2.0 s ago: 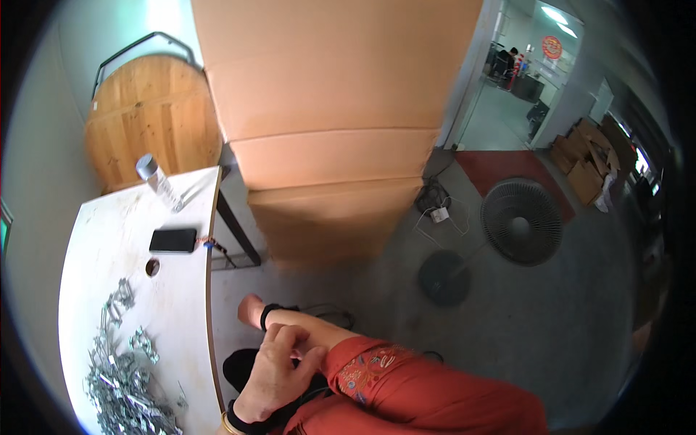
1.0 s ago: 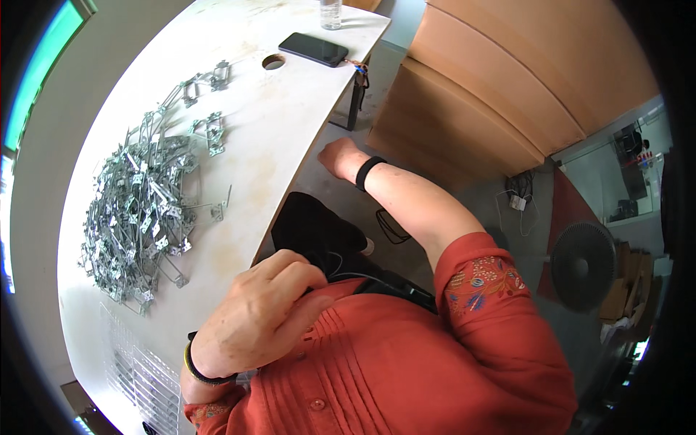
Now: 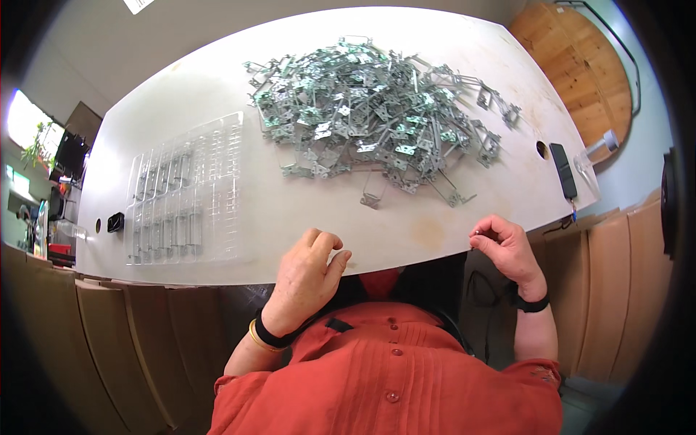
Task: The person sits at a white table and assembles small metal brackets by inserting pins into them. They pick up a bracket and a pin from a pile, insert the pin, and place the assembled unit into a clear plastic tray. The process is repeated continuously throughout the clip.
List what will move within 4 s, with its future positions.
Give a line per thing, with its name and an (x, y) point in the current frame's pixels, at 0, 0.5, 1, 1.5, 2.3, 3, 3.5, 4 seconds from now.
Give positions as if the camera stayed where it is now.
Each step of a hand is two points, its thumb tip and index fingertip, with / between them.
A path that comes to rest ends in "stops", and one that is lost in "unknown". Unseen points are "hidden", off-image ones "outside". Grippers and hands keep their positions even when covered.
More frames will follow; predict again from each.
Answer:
small metal pin: (474, 234) (446, 229) (448, 227) (450, 224) (448, 224) (448, 223) (431, 221) (412, 221)
metal frame bracket: (375, 189) (375, 189) (368, 176) (370, 171) (373, 226) (373, 227) (374, 239) (372, 239)
left hand: (345, 254)/(337, 248) (376, 241)/(376, 208) (390, 217)/(387, 198) (390, 207)/(384, 197) (367, 242)/(358, 230) (351, 227)/(346, 220) (354, 231)/(351, 235) (353, 233)/(349, 239)
right hand: (473, 240)/(474, 239) (447, 222)/(449, 219) (450, 220)/(452, 215) (453, 216)/(455, 214) (451, 217)/(452, 214) (450, 217)/(451, 213) (435, 219)/(435, 211) (418, 220)/(420, 214)

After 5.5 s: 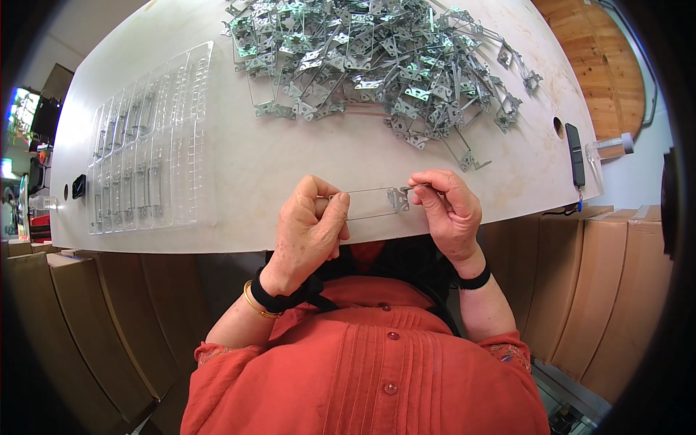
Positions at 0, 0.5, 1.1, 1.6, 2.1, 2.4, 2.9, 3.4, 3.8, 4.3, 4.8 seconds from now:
metal frame bracket: hidden (367, 204) (368, 203) (368, 200) (363, 200) (364, 200) (359, 193) stops

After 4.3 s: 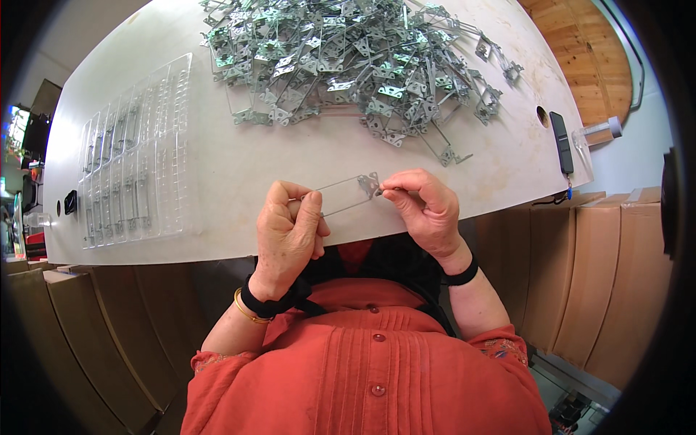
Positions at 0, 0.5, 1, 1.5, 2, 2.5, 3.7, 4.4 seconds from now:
metal frame bracket: (341, 196) (342, 195) (346, 188) (344, 178) (348, 172) (350, 182) (353, 192) (353, 193)
left hand: (316, 193)/(311, 198) (317, 193)/(313, 198) (318, 188)/(315, 186) (324, 173)/(305, 156) (360, 196)/(346, 188) (337, 206)/(338, 192) (340, 213)/(336, 180) (340, 213)/(335, 181)
right hand: (386, 193)/(388, 184) (386, 194)/(392, 186) (394, 189)/(402, 183) (383, 201)/(386, 195) (384, 198)/(386, 193) (399, 180)/(397, 175) stops

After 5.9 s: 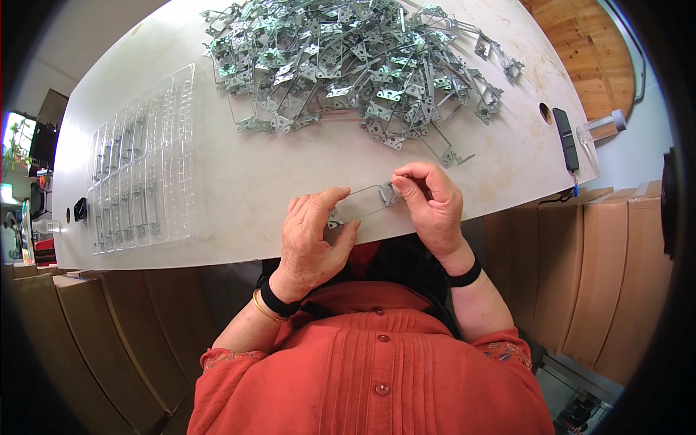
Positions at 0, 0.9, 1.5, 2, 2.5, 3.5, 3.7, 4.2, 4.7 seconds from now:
small metal pin: (394, 181) (393, 180) (393, 181) (396, 181) (403, 174) (399, 179) (399, 180) (405, 177) (408, 176)
metal frame bracket: (363, 203) (364, 203) (364, 204) (366, 204) (363, 197) (339, 192) (341, 193) (345, 192) (277, 183)
left hand: (349, 224)/(345, 192) (350, 224)/(346, 192) (349, 224)/(345, 193) (349, 223)/(346, 193) (343, 208)/(336, 197) (320, 202)/(312, 177) (319, 207)/(313, 181) (327, 202)/(321, 185) (272, 200)/(255, 183)
right hand: (397, 180)/(400, 174) (398, 179)/(400, 171) (397, 177)/(402, 171) (399, 177)/(402, 172) (411, 168)/(410, 161) (405, 172)/(407, 165) (405, 172)/(406, 165) (412, 171)/(414, 166) (416, 168)/(415, 163)

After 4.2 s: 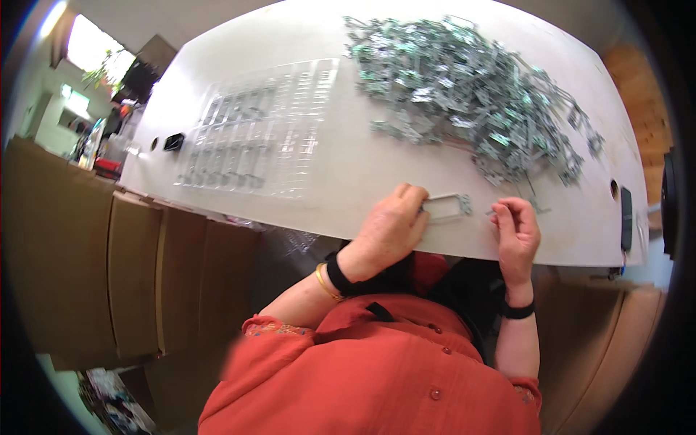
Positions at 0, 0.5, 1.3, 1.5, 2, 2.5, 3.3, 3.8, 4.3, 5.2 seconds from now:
metal frame bracket: (444, 208) (398, 179) (266, 101) (275, 99) stops
left hand: (424, 213)/(424, 197) (384, 193)/(375, 174) (260, 113)/(253, 115) (268, 108)/(263, 112) (276, 109)/(271, 110) (280, 110)/(270, 113) (342, 118)/(329, 108) (424, 113)/(411, 94) (425, 114)/(417, 98) (425, 141)/(412, 126)
right hand: (498, 208)/(500, 204) (501, 207)/(502, 203) (497, 208)/(499, 206) (497, 210)/(498, 208) (498, 211)/(500, 208) (497, 212)/(499, 210) (493, 213)/(495, 209) (488, 213)/(491, 208) stops

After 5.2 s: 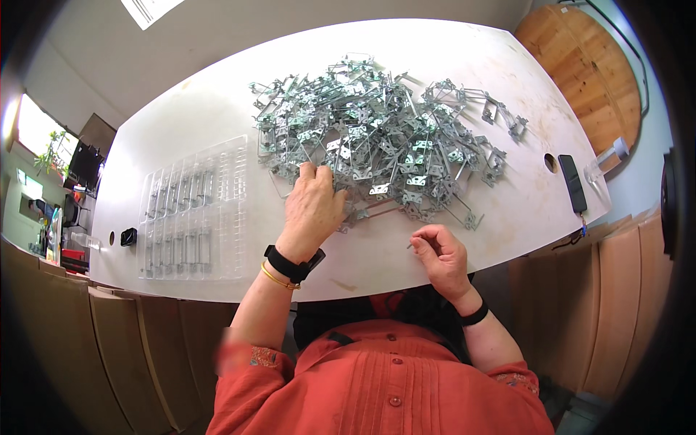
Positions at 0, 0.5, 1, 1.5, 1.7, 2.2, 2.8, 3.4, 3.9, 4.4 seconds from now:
metal frame bracket: hidden hidden (355, 151) (361, 152) (370, 194) (351, 257) (374, 271) (364, 264) (366, 262) (368, 258)
left hand: (341, 193)/(326, 182) (355, 196)/(340, 169) (356, 182)/(357, 172) (354, 176)/(360, 171) (353, 237)/(365, 225) (343, 286)/(344, 265) (357, 297)/(361, 283) (351, 274)/(345, 250) (348, 267)/(348, 256) (350, 271)/(348, 248)
right hand: (414, 242)/(416, 237) (413, 243)/(415, 238) (411, 243)/(414, 238) (411, 243)/(414, 237) (415, 240)/(416, 235) (427, 232)/(427, 228) (424, 232)/(425, 227) (416, 240)/(418, 230) (411, 248)/(416, 239) (410, 244)/(414, 236)

